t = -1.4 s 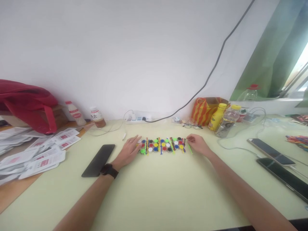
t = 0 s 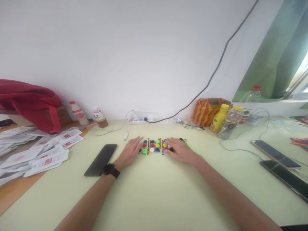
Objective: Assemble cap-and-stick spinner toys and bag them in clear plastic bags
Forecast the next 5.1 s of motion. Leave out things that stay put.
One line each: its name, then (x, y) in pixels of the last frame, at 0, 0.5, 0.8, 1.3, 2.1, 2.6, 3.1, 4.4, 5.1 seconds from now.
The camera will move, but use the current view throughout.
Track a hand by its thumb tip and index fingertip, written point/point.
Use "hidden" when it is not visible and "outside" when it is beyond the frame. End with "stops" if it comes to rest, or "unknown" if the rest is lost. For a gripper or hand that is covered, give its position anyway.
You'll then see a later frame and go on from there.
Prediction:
left hand: (141, 143)/(144, 137) (142, 144)/(144, 137) (145, 147)/(146, 137) (147, 146)/(148, 137) (140, 140)/(142, 137) (137, 137)/(140, 136) (140, 141)/(141, 142) (128, 140)/(132, 131) (124, 140)/(130, 138)
right hand: (166, 151)/(164, 141) (176, 148)/(176, 136) (180, 145)/(185, 139) (179, 147)/(182, 137) (189, 146)/(189, 140) (189, 146)/(188, 140) unknown

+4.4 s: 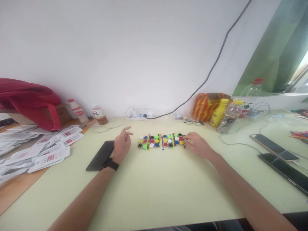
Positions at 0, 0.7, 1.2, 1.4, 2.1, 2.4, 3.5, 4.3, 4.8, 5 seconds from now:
yellow plastic cap: (181, 142) (184, 143) (179, 147) (168, 161) stops
yellow plastic stick: hidden hidden hidden (186, 142) (187, 144) (186, 144) (172, 155) (166, 161) (170, 161) (170, 161)
left hand: (128, 137)/(131, 128) (123, 137)/(129, 134) (128, 135)/(136, 134) (132, 139)/(141, 140) (151, 150)/(147, 160) (158, 157)/(159, 159) (166, 161)/(167, 162) (165, 163)/(167, 164) (166, 165)/(171, 163) (167, 167)/(171, 165)
right hand: (185, 141)/(182, 141) (184, 142)/(184, 145) (180, 148)/(179, 149) (171, 162)/(170, 164) (190, 144)/(189, 146) (189, 141)/(188, 144) (169, 156)/(167, 158) (175, 163)/(171, 159) stops

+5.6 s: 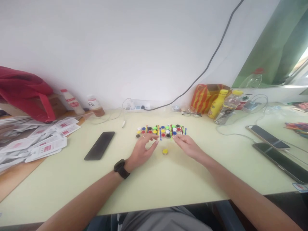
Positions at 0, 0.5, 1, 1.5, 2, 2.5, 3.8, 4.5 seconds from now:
yellow plastic cap: (165, 151) (165, 151) (165, 151) (165, 152) (166, 148) (163, 144) stops
left hand: (157, 142)/(159, 138) (158, 144)/(160, 141) (158, 145)/(161, 145) (159, 146)/(161, 146) (152, 136)/(155, 132) (162, 144)/(164, 143) (164, 148)/(164, 144) (163, 145)/(163, 143)
right hand: (173, 136)/(183, 148) (173, 144)/(178, 148) (171, 148)/(168, 149) (170, 152)/(164, 154) (167, 149)/(164, 149) (168, 146)/(163, 141) (165, 148)/(167, 145) (170, 145)/(183, 157)

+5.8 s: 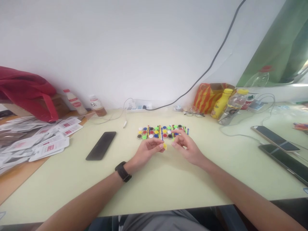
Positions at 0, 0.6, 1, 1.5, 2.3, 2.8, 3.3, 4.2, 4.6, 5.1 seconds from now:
yellow plastic cap: (165, 146) (165, 146) (165, 146) (165, 147) (164, 145) (166, 146) (168, 146) (207, 143) (206, 143) hidden
yellow plastic stick: (166, 147) (166, 147) (166, 149) (166, 150) (165, 145) (165, 150) (168, 147) (205, 141) (205, 140) hidden
left hand: (164, 146)/(165, 144) (164, 147)/(165, 145) (164, 147)/(165, 145) (164, 147)/(165, 145) (163, 145)/(164, 143) (165, 148)/(166, 145) (166, 147)/(168, 149) (167, 150)/(167, 152) (168, 150)/(167, 152) (157, 139)/(167, 150)
right hand: (173, 143)/(171, 134) (168, 148)/(172, 145) (169, 148)/(169, 133) (167, 150)/(172, 149) (172, 140)/(183, 155) (167, 148)/(168, 146) (172, 148)/(171, 151) (208, 145)/(210, 145) (205, 139)/(206, 139) (189, 140)/(192, 145)

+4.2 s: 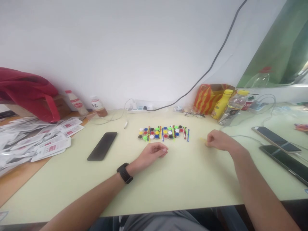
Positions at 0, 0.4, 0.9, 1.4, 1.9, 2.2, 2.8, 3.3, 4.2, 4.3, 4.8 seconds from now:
blue plastic stick: (189, 135) (189, 135) (189, 135) (188, 136) (188, 133) (188, 135) (188, 136) (188, 136) (172, 146) (171, 145) (168, 146)
blue plastic cap: (177, 135) (177, 135) (177, 135) (177, 135) (177, 135) (177, 135) (177, 135) (177, 135) (168, 156) (166, 153) (166, 148)
left hand: (168, 150)/(168, 153) (168, 150)/(168, 152) (158, 140)/(167, 150) (160, 142)/(167, 152) (167, 149)/(168, 155) (168, 150)/(167, 155) (168, 150)/(167, 155) (168, 150)/(167, 155) (169, 159)/(169, 156) (169, 156)/(168, 153) (169, 152)/(169, 147)
right hand: (208, 145)/(210, 145) (205, 140)/(206, 139) (189, 141)/(192, 145) (191, 135)/(189, 137) (191, 134)/(190, 135) (188, 135)/(186, 137) (187, 137)/(179, 133) (187, 137)/(181, 137) (178, 146)/(176, 146) (177, 147)/(175, 145) (173, 144)/(171, 146)

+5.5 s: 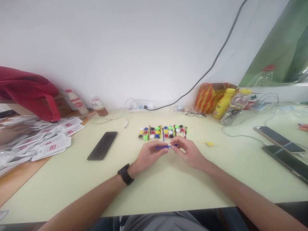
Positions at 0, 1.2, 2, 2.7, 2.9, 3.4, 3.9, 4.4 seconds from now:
blue plastic stick: (166, 147) (163, 153) (171, 151) (169, 149) (170, 152) (170, 149) stops
right hand: (172, 147)/(171, 146) (172, 150)/(173, 152) (176, 142)/(172, 138) (178, 144)/(187, 155) (171, 149)/(175, 148) (174, 146)/(173, 131) (172, 149)/(178, 151) (172, 149)/(171, 139)

